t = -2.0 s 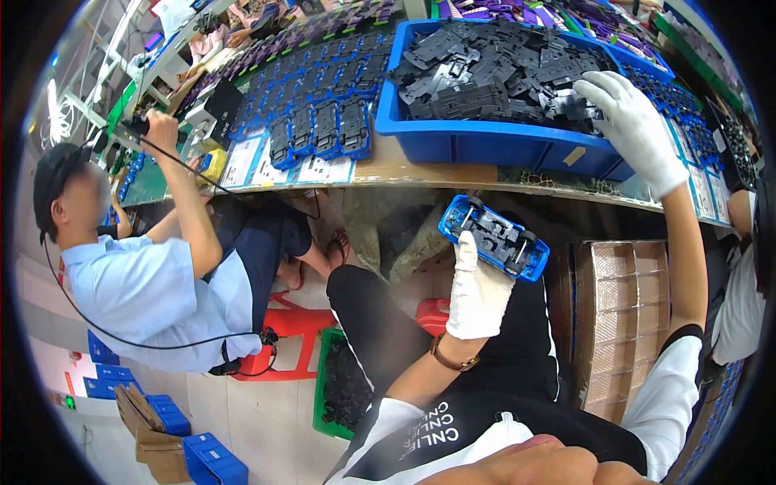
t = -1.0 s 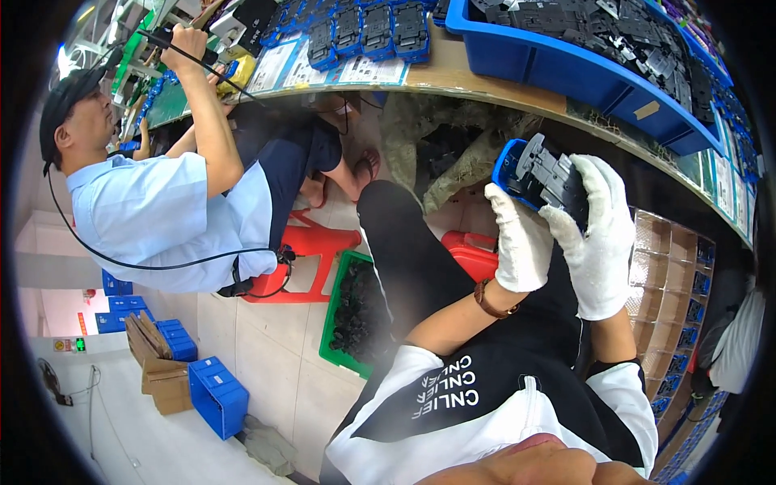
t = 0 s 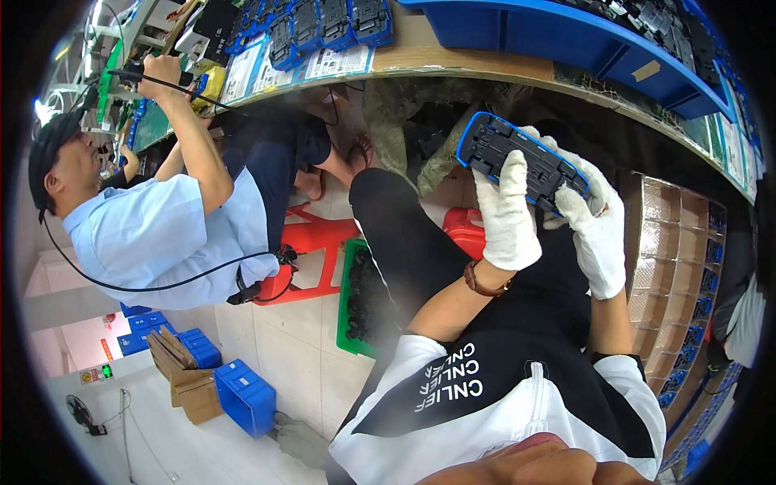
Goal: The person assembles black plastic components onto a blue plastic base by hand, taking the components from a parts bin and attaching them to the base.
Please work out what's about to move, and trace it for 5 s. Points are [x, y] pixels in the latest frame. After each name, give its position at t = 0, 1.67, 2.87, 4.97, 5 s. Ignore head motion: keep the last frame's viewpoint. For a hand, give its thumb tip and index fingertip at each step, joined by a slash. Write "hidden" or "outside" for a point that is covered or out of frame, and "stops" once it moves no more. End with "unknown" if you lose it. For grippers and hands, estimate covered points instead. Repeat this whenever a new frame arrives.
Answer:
blue toy car body: [523, 164] [251, 74] [251, 62] stops
blue toy car body: hidden hidden [538, 134] [501, 149] [501, 148]
black plastic chassis plate: [523, 164] [252, 72] [251, 59] stops
left hand: [516, 156]/[513, 130] [233, 87]/[234, 86] [470, 119]/[519, 99] [485, 131]/[473, 111] [482, 130]/[472, 112]

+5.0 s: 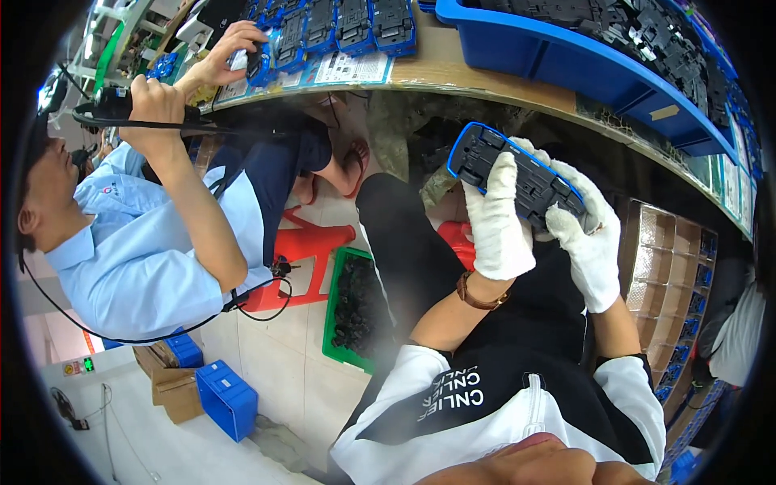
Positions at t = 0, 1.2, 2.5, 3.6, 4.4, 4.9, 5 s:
blue toy car body: [519, 177] [257, 57] [264, 55] stops
blue toy car body: hidden hidden [734, 132] [562, 189] [561, 184] [550, 174] [550, 172]
black plastic chassis plate: [519, 178] [257, 55] [264, 51] stops
black plastic chassis plate: hidden hidden hidden [689, 70] [716, 74] [553, 171] [553, 171]
left hand: [511, 162]/[498, 140] [237, 90]/[234, 76] [636, 147]/[636, 113] [490, 170]/[544, 147] [475, 172]/[545, 142] [494, 182]/[544, 143] [510, 180]/[548, 145]
right hand: [550, 220]/[555, 168] [660, 209]/[665, 194] [745, 190]/[747, 178] [697, 71]/[689, 53] unknown

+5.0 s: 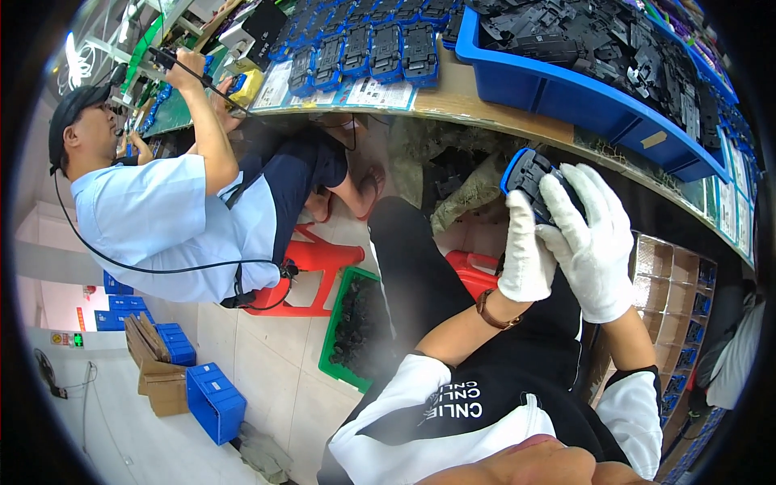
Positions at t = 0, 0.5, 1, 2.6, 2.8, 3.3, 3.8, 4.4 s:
blue toy car body: [542, 192] [534, 197] [529, 198] hidden [268, 84] hidden hidden hidden
blue toy car body: hidden hidden hidden hidden hidden [728, 132] hidden [525, 173]
black plastic chassis plate: [544, 190] [536, 197] [528, 199] hidden [269, 82] hidden hidden hidden
left hand: [507, 197]/[542, 169] [527, 187]/[524, 160] [530, 191]/[527, 166] [280, 106]/[274, 79] [283, 93]/[265, 100] [337, 176]/[341, 171] [536, 174]/[541, 158] [487, 166]/[511, 140]
right hand: [552, 230]/[552, 183] [569, 243]/[572, 187] [577, 218]/[564, 193] [595, 264]/[594, 253] [687, 240]/[690, 225] [724, 139]/[733, 132] unknown

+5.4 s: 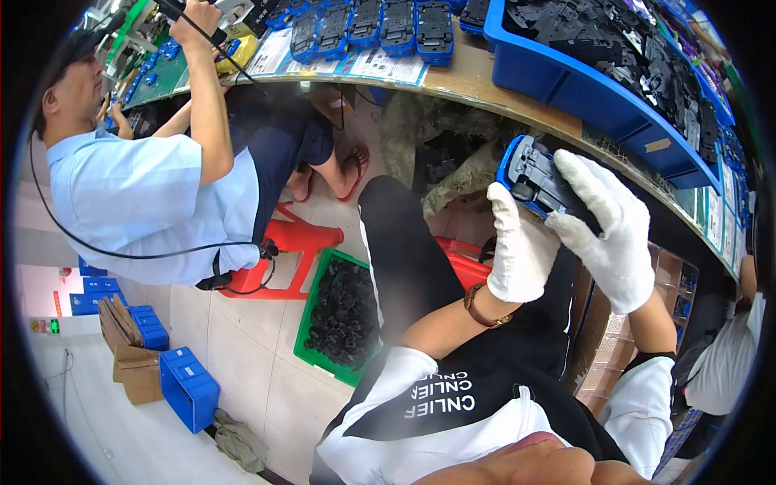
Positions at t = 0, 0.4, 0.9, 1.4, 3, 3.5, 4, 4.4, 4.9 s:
blue toy car body: [542, 186] [526, 184] [525, 190] [560, 195] [276, 91] [249, 43] [274, 32] stops
blue toy car body: hidden hidden hidden hidden hidden hidden [721, 117] [711, 127] [741, 130]
black plastic chassis plate: [552, 182] [529, 184] [525, 190] hidden [276, 88] [249, 42] [275, 30] stops
left hand: [487, 184]/[536, 152] [535, 181]/[522, 151] [527, 181]/[516, 154] [545, 196]/[517, 144] [282, 83]/[261, 77] [249, 57]/[243, 48] [247, 118]/[254, 105] [326, 152]/[333, 150] [581, 167]/[586, 154]
right hand: [557, 229]/[566, 163] [570, 219]/[574, 156] [559, 227]/[561, 174] [582, 228]/[572, 192] [633, 307]/[615, 289] [681, 352]/[664, 325] [732, 180]/[737, 171] [706, 135]/[711, 137] [746, 178]/[747, 176]

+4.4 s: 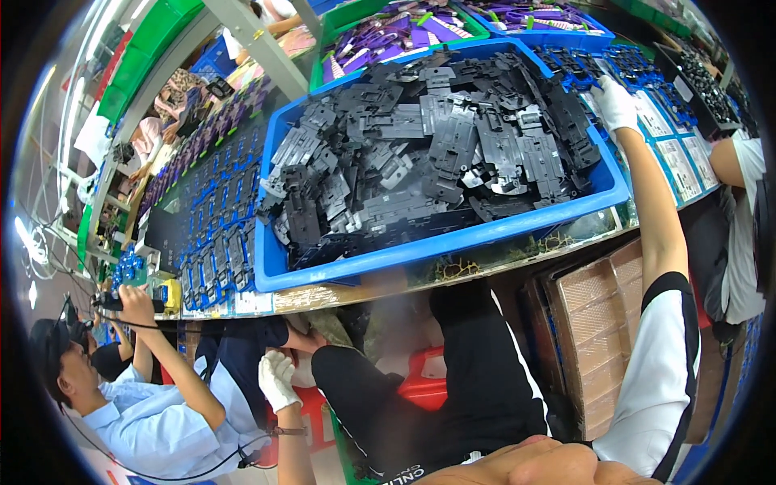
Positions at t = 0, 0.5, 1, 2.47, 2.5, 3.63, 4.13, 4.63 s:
blue toy car body: [594, 75] [612, 77] [405, 343] [366, 420] [366, 420] [365, 419] stops
black plastic chassis plate: hidden hidden hidden [537, 108] [536, 110] [539, 108] [555, 96] [496, 166]
left hand: [263, 359]/[271, 351] [381, 357]/[407, 315] [340, 359]/[381, 322] [297, 412]/[342, 380] [297, 412]/[342, 380] [294, 412]/[349, 374] [296, 408]/[353, 372] [296, 414]/[351, 370]
right hand: [595, 89]/[601, 83] [657, 131]/[657, 122] [490, 250]/[459, 221] [519, 127]/[530, 80] [519, 125]/[531, 79] [527, 119]/[535, 72] [558, 114]/[550, 57] [497, 207]/[523, 144]

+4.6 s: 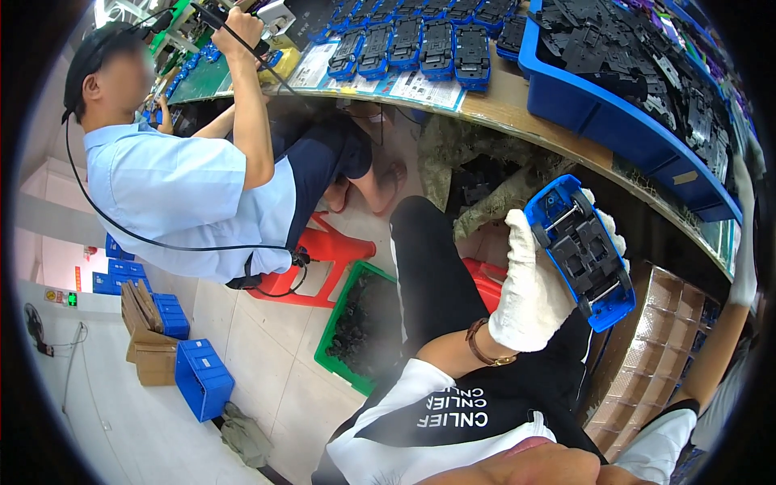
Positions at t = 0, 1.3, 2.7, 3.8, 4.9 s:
blue toy car body: [581, 252] [564, 224] [548, 202] [559, 228] [304, 73]
black plastic chassis plate: [737, 136] [564, 225] [544, 207] [554, 228] [305, 71]
left hand: [494, 215]/[585, 196] [571, 217]/[555, 177] [553, 233]/[526, 186] [559, 238]/[549, 209] [303, 71]/[306, 66]
right hand: [737, 153]/[745, 139] [593, 268]/[596, 227] [566, 191]/[562, 158] [574, 202]/[566, 196] [706, 266]/[708, 261]

